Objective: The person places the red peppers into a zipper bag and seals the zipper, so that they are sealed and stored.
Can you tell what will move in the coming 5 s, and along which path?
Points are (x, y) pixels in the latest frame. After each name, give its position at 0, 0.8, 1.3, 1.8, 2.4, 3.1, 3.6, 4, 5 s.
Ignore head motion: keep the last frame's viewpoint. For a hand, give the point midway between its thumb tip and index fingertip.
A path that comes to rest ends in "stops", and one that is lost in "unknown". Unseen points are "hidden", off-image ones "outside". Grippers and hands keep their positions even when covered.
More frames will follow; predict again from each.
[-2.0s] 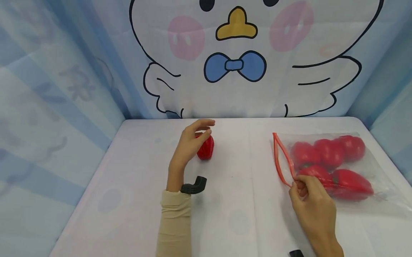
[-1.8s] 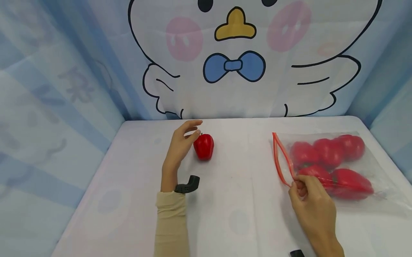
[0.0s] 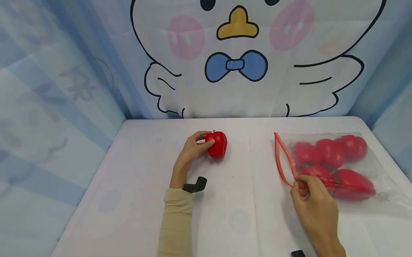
red bell pepper: (216, 144) (256, 157) (270, 163) (280, 166) (286, 171) (292, 176) (296, 177) (301, 178) (314, 178)
left hand: (213, 137) (253, 147) (265, 155) (272, 160) (278, 166) (281, 170) (285, 171) (288, 172) (290, 174)

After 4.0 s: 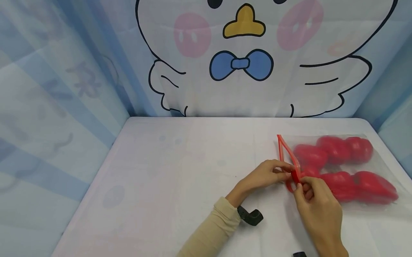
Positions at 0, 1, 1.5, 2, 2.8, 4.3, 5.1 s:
red bell pepper: (305, 179) (318, 180) (315, 180) (315, 180) (314, 180) (318, 183) (318, 183)
left hand: (291, 173) (294, 175) (281, 158) (290, 157) (289, 166) (301, 207) (304, 208)
right hand: (299, 183) (302, 183) (299, 182) (298, 183) (292, 185) (313, 208) (302, 209)

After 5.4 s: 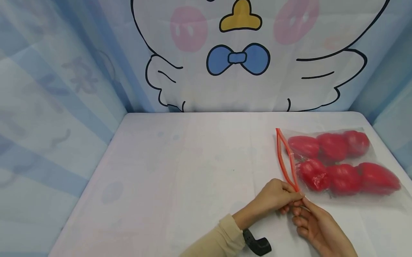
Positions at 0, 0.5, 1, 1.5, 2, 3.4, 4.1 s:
red bell pepper: (314, 174) (314, 174) (315, 175) (312, 175) (309, 174) (305, 175) (306, 176)
clear zipper bag of red peppers: (337, 163) (337, 164) (337, 165) (335, 165) (334, 166) (330, 167) (329, 168)
left hand: (301, 200) (303, 199) (299, 188) (295, 180) (289, 168) (282, 154) (279, 145)
right hand: (298, 199) (301, 201) (302, 204) (302, 205) (300, 206) (291, 196) (287, 198)

